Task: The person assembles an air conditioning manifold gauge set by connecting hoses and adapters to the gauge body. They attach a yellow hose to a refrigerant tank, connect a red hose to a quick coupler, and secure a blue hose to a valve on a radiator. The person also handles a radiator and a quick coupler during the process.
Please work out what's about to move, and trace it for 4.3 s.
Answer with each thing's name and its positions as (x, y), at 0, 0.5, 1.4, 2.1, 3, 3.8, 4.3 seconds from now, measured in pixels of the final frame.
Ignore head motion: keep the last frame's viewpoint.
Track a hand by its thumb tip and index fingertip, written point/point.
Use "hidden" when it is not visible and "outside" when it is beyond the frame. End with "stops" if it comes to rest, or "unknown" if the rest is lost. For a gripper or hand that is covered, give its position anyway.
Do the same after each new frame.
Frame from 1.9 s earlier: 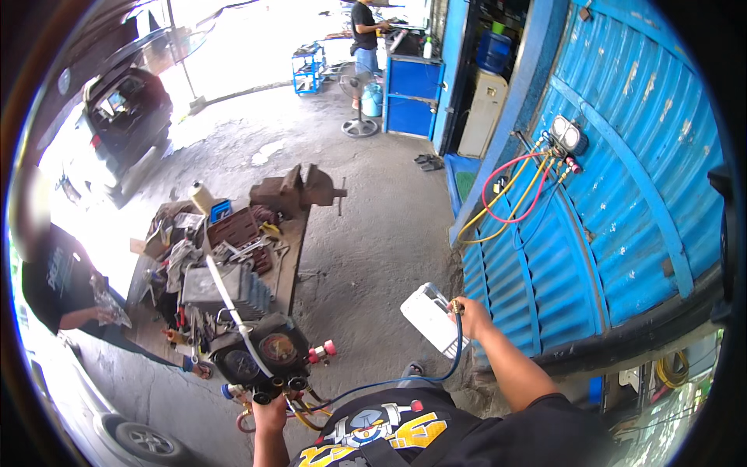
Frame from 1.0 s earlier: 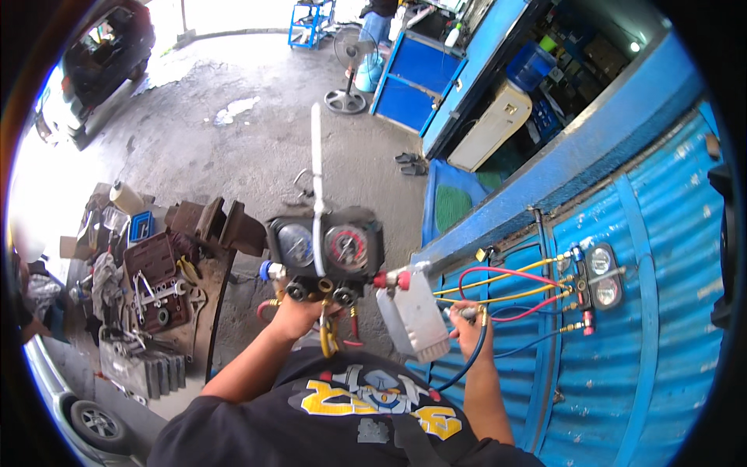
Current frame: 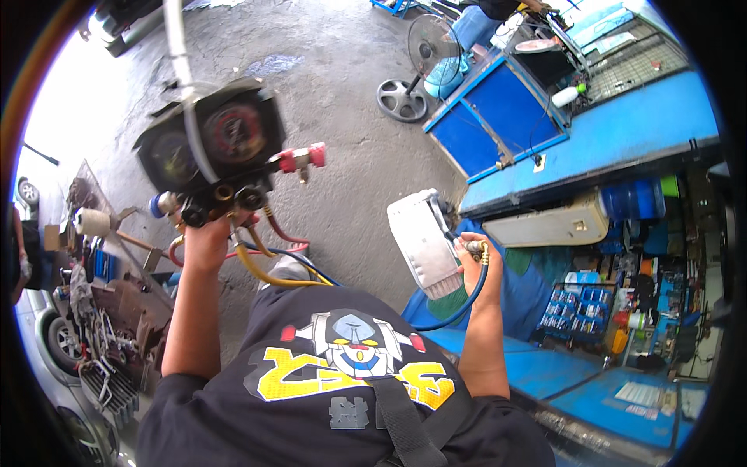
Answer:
black manifold gauge set with hoses: (212, 152) (255, 33) outside outside outside outside outside
silver finned radiator (evaporator core): (425, 243) (411, 74) outside outside outside (397, 42) (374, 45)
left hand: (241, 207)/(240, 195) (262, 66)/(264, 63) outside outside outside outside outside
right hand: (459, 246)/(461, 238) (461, 72)/(464, 69) outside outside outside (394, 41)/(399, 45) (371, 46)/(373, 47)

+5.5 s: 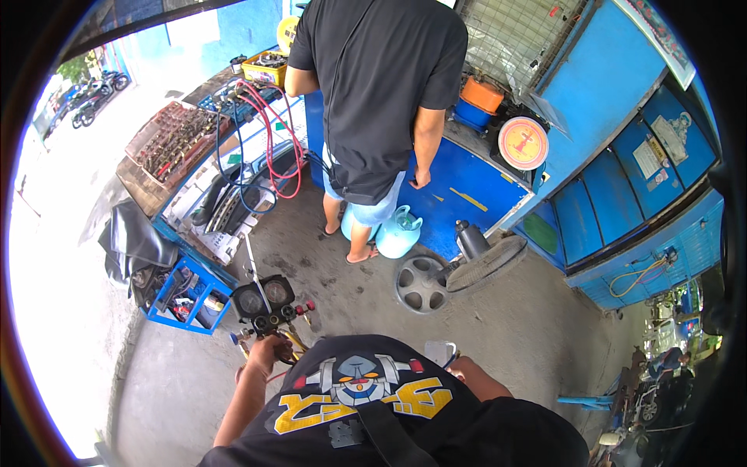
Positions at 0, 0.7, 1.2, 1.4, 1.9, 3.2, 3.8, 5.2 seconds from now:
black manifold gauge set with hoses: (265, 302) (294, 319) (298, 329) stops
left hand: (278, 338)/(285, 341) (308, 358)/(314, 359) (312, 367)/(315, 366) stops
right hand: (445, 371)/(449, 371) (446, 357)/(449, 356) (453, 363)/(455, 361) (453, 367)/(451, 360) (451, 376)/(450, 368) (451, 367)/(448, 363) stops

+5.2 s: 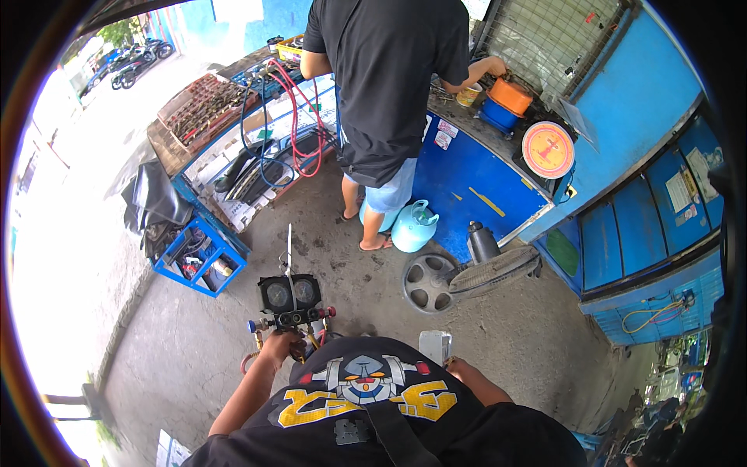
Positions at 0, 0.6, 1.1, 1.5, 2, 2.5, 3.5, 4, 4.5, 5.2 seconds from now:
black manifold gauge set with hoses: (291, 298) (288, 298) (291, 296) (293, 295) (293, 297) (298, 296) (265, 304) (213, 284) (131, 235) (99, 221)
silver finned radiator (evaporator core): (434, 347) (434, 345) (435, 345) (437, 347) (437, 347) (433, 341) (422, 324) (386, 298) (204, 155) (163, 111)
left hand: (297, 337)/(300, 337) (296, 337)/(299, 337) (298, 335)/(301, 336) (300, 334)/(302, 334) (301, 336)/(304, 336) (307, 332)/(310, 335) (278, 342)/(282, 343) (220, 317)/(228, 321) (142, 265)/(149, 255) (114, 241)/(118, 233)
right hand: (443, 376)/(441, 364) (442, 369)/(440, 363) (440, 367)/(440, 363) (441, 368)/(440, 366) (442, 370)/(442, 365) (422, 342)/(420, 338) (422, 344)/(422, 341) (396, 308)/(401, 300) (237, 117)/(238, 114) (187, 74)/(187, 78)

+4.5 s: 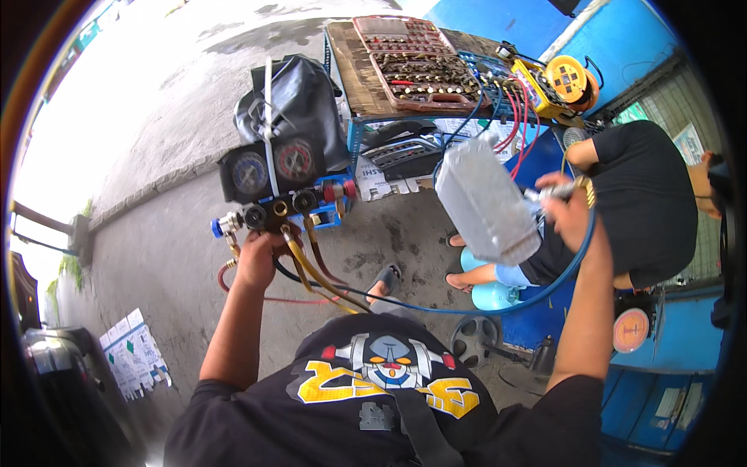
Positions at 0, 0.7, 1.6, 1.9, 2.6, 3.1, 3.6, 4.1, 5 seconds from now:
black manifold gauge set with hoses: (274, 177) (228, 126) (264, 107) (258, 107) (256, 123) (268, 114) (278, 93) (283, 100) (273, 101)
silver finned radiator (evaporator core): (486, 203) (433, 54) (462, 69) (462, 69) (444, 74) stops
left hand: (277, 235)/(292, 225) (249, 185)/(258, 170) (255, 180)/(278, 162) (253, 178)/(275, 159) (252, 189)/(271, 173) (264, 186)/(284, 171) (278, 172)/(294, 160) stops
right hand: (544, 202)/(539, 188) (482, 37)/(473, 36) (595, 91)/(570, 73) (593, 80)/(613, 73) (449, 55)/(463, 16) (446, 55)/(465, 15) (448, 54)/(465, 15) (447, 55)/(464, 15) (442, 52)/(461, 12)

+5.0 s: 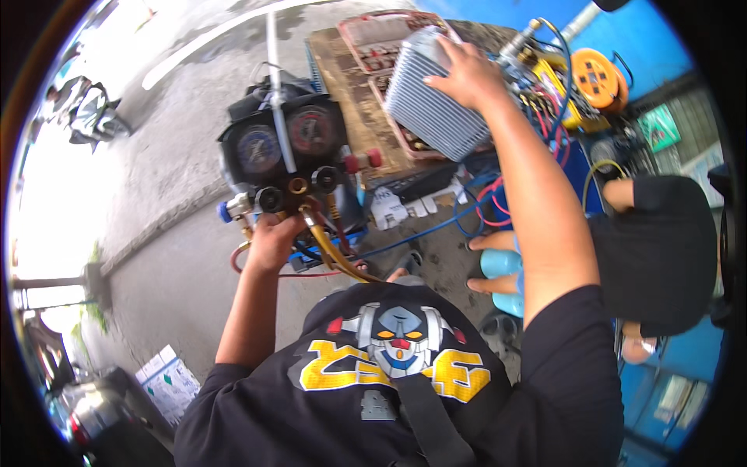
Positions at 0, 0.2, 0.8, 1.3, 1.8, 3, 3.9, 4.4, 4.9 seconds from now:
black manifold gauge set with hoses: (286, 149) (290, 147) (285, 139) (305, 139) (276, 155) (393, 170) (502, 278) (498, 279) (499, 303)
silver finned radiator (evaporator core): (434, 96) (436, 95) (441, 94) (426, 106) (424, 108) (540, 308) (481, 448) (458, 458) (471, 453)
left hand: (303, 217)/(312, 204) (304, 216)/(313, 204) (274, 199)/(283, 195) (305, 193)/(310, 190) (282, 207)/(285, 202) (366, 224)/(378, 223) (442, 309)/(453, 312) (444, 299)/(449, 306) (430, 327)/(454, 331)
right hand: (431, 78)/(443, 35) (429, 78)/(441, 35) (456, 62)/(492, 46) (451, 58)/(474, 61) (439, 65)/(463, 55) (573, 317)/(581, 304) (496, 466)/outside outside outside

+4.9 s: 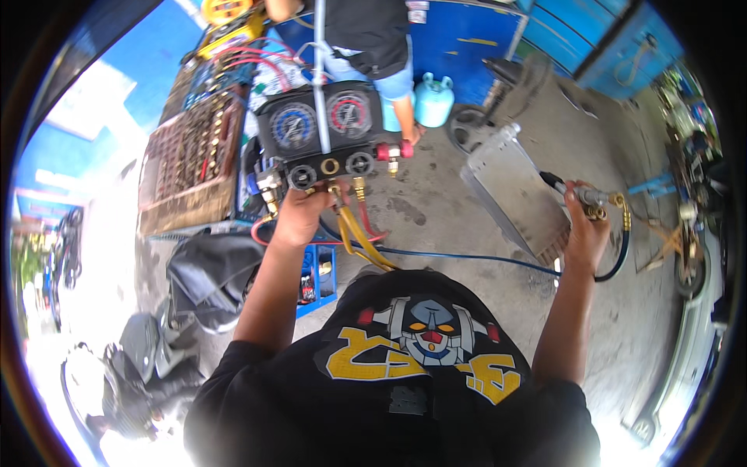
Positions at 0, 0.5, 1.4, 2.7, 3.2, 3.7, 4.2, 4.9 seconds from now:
black manifold gauge set with hoses: (321, 131) (323, 172) (318, 179) (279, 75) (274, 34) (285, 11) (273, 4) (278, 10)
silver finned radiator (evaporator core): (519, 196) (506, 210) (491, 231) (419, 73) outside outside outside outside
left hand: (327, 200)/(338, 178) (335, 238)/(344, 219) (337, 246)/(346, 220) (285, 111)/(294, 100) (296, 49)/(301, 51) (303, 18)/(307, 23) (292, 12)/(295, 16) (298, 11)/(300, 25)
right hand: (568, 195)/(576, 184) (542, 204)/(549, 192) (524, 223)/(531, 207) (452, 61)/(458, 50) outside outside outside (350, 0)/outside

